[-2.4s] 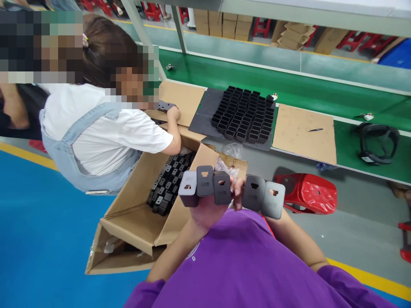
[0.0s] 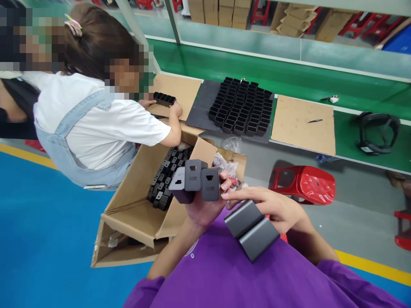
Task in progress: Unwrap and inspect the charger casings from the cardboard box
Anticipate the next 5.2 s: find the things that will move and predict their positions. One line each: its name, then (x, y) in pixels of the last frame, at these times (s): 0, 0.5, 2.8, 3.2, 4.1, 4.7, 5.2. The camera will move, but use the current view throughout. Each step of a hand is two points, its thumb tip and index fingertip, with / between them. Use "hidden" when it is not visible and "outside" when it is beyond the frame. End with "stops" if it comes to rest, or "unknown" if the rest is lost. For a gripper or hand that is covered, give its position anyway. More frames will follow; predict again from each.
bunch of dark grey charger casings: (252, 230) (251, 224) (252, 204) (250, 202) (242, 181) (233, 178) (234, 178)
left hand: (200, 177)/(214, 177) (196, 176)/(210, 173) (198, 166)/(212, 167) (196, 166)/(208, 172) (195, 173)/(219, 171) (194, 177)/(202, 174) (196, 178)/(201, 171)
right hand: (263, 236)/(233, 225) (261, 229)/(234, 222) (253, 201)/(233, 193) (258, 207)/(237, 203) (234, 184)/(225, 178) (236, 180)/(219, 175) (238, 181)/(224, 177)

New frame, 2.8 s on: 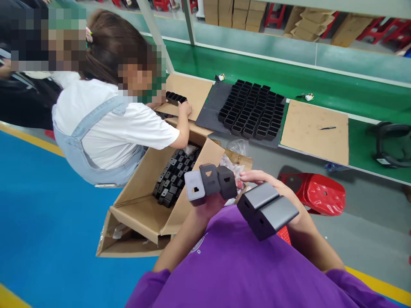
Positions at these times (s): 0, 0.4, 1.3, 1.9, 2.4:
bunch of dark grey charger casings: (266, 210) (263, 208) (252, 185) (243, 182) (244, 182)
left hand: (210, 167)/(223, 169) (209, 168)/(220, 174) (208, 175)/(231, 173) (205, 178)/(213, 175) (206, 178)/(210, 172)
right hand: (268, 207)/(246, 198) (273, 215)/(249, 208) (245, 188)/(235, 181) (246, 184)/(229, 177) (249, 185)/(234, 180)

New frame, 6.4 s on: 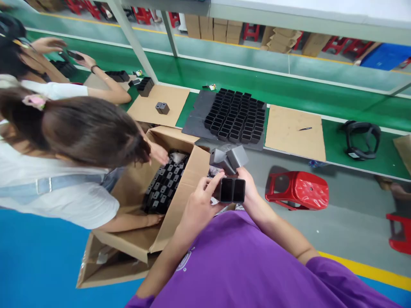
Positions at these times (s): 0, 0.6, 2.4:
bunch of dark grey charger casings: (232, 190) (228, 194) (187, 200)
bunch of dark grey charger casings: (231, 158) hidden (224, 166)
left hand: (226, 199)/(223, 174) (236, 205)/(226, 182) (196, 210)/(185, 194)

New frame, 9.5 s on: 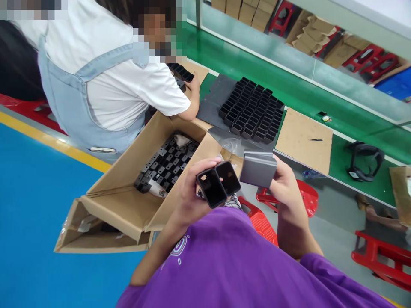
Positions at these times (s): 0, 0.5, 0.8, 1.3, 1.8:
bunch of dark grey charger casings: (218, 183) (223, 184) (216, 187) (202, 178) (217, 176)
bunch of dark grey charger casings: (258, 169) (249, 167) (246, 170) (240, 180) (260, 183)
left hand: (229, 197)/(215, 166) (232, 198)/(222, 169) (230, 207)/(214, 173) (217, 196)/(213, 163) (231, 196)/(227, 165)
right hand: (252, 173)/(247, 164) (247, 173)/(250, 177) (241, 177)/(250, 175) (243, 198)/(242, 159) (256, 208)/(263, 166)

